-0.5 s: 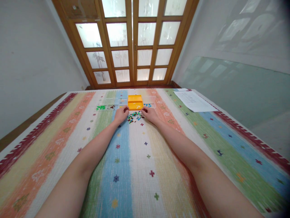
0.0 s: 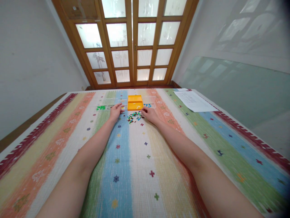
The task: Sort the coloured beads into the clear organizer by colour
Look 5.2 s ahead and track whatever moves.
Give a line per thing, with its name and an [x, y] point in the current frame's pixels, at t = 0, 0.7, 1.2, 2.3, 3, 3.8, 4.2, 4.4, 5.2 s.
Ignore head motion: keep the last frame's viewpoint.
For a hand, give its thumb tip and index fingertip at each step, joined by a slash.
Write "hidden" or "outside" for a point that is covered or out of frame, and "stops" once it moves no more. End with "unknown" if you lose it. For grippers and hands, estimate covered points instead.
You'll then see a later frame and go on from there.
left hand: [122, 107]/[122, 104] [138, 119]/[141, 119] [137, 120]/[139, 120] [121, 106]/[120, 106] [125, 109]/[126, 107] [134, 116]/[135, 116] [134, 116]/[136, 116] [134, 116]/[136, 116] [132, 117]/[133, 117]

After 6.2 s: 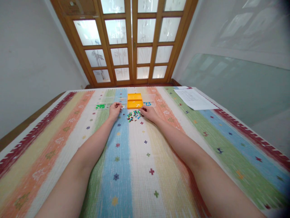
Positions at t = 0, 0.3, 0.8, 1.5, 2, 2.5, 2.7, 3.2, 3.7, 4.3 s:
blue bead: hidden hidden hidden [140, 116] [140, 115] [146, 105] [151, 102] hidden hidden hidden
dark brown bead: [124, 114] [124, 114] [124, 114] [124, 114] [124, 114] [124, 114] [124, 113] [124, 110] [117, 105] [111, 104]
left hand: [122, 106]/[122, 105] [121, 105]/[121, 104] [121, 105]/[121, 102] [121, 107]/[123, 103] [124, 108]/[126, 106] [123, 112]/[125, 113] [124, 115]/[125, 115] [124, 112]/[124, 112] [117, 105]/[117, 105] [110, 105]/[111, 103]
right hand: [141, 110]/[141, 112] [141, 110]/[141, 112] [141, 110]/[141, 113] [143, 117]/[140, 117] [141, 118]/[140, 118] [146, 106]/[147, 106] [151, 102]/[151, 102] [154, 103]/[152, 101] [153, 102]/[152, 101] [151, 104]/[149, 103]

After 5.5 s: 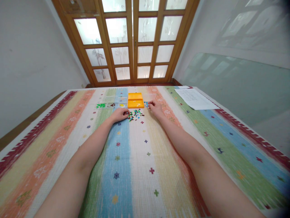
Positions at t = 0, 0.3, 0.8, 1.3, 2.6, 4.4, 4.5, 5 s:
green bead: [129, 113] [129, 113] [110, 102] [102, 102] hidden hidden hidden hidden
left hand: [128, 116]/[130, 115] [129, 115]/[130, 115] [110, 102]/[110, 101] [105, 103]/[107, 102] [128, 114]/[128, 115] [129, 112]/[131, 112] stops
right hand: [150, 105]/[148, 104] [150, 105]/[148, 104] [150, 105]/[148, 104] [150, 105]/[148, 105] [139, 116]/[139, 118] unknown

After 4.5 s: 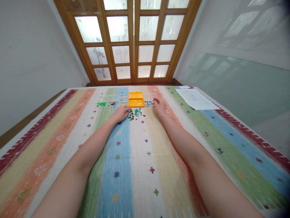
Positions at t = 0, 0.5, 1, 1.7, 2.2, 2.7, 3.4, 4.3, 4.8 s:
dark brown bead: hidden hidden [131, 112] [119, 103] [110, 102] hidden hidden hidden hidden
green bead: hidden hidden hidden hidden hidden hidden [133, 112] [127, 106] hidden
left hand: [130, 112]/[132, 111] [130, 113]/[131, 113] [130, 113]/[131, 114] [118, 104]/[121, 104] [109, 101]/[110, 100] [120, 105]/[122, 104] [132, 113]/[134, 113] [127, 108]/[129, 108] unknown
right hand: [155, 101]/[153, 99] [154, 102]/[152, 100] [153, 102]/[151, 101] [152, 102]/[150, 102] [151, 103]/[149, 103] [150, 103]/[148, 103] [149, 104]/[147, 104] [147, 105]/[145, 105] [146, 107]/[143, 107]

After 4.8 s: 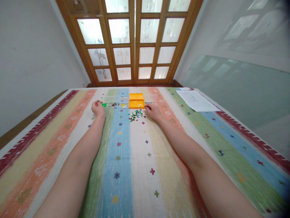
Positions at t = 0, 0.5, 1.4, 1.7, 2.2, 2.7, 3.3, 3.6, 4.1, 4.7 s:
blue bead: hidden [141, 111] [148, 105] [153, 102] hidden hidden hidden hidden hidden hidden
right hand: [147, 108]/[144, 108] [143, 111]/[140, 112] [148, 106]/[147, 106] [154, 103]/[153, 102] [148, 109]/[145, 110] [148, 109]/[147, 110] [148, 107]/[147, 108] [148, 108]/[147, 108] [147, 109]/[145, 110] [147, 109]/[145, 110]

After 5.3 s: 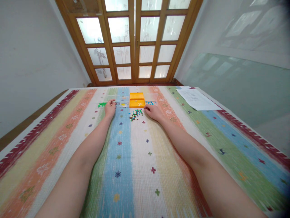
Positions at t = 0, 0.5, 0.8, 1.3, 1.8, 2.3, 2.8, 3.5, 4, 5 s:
white bead: hidden hidden hidden hidden [135, 115] [137, 111] [143, 106] hidden hidden hidden
white bead: hidden hidden hidden hidden hidden hidden hidden hidden [138, 112] [140, 104]
left hand: [114, 104]/[115, 101] [120, 105]/[123, 104] [121, 106]/[124, 105] [126, 109]/[129, 109] stops
right hand: [146, 110]/[144, 110] [136, 120]/[135, 119] [135, 120]/[134, 120] [136, 119]/[135, 119] [136, 117]/[134, 117] [139, 114]/[139, 114] [144, 108]/[143, 107] [145, 104]/[144, 101] [139, 112]/[138, 114] [142, 106]/[140, 106]

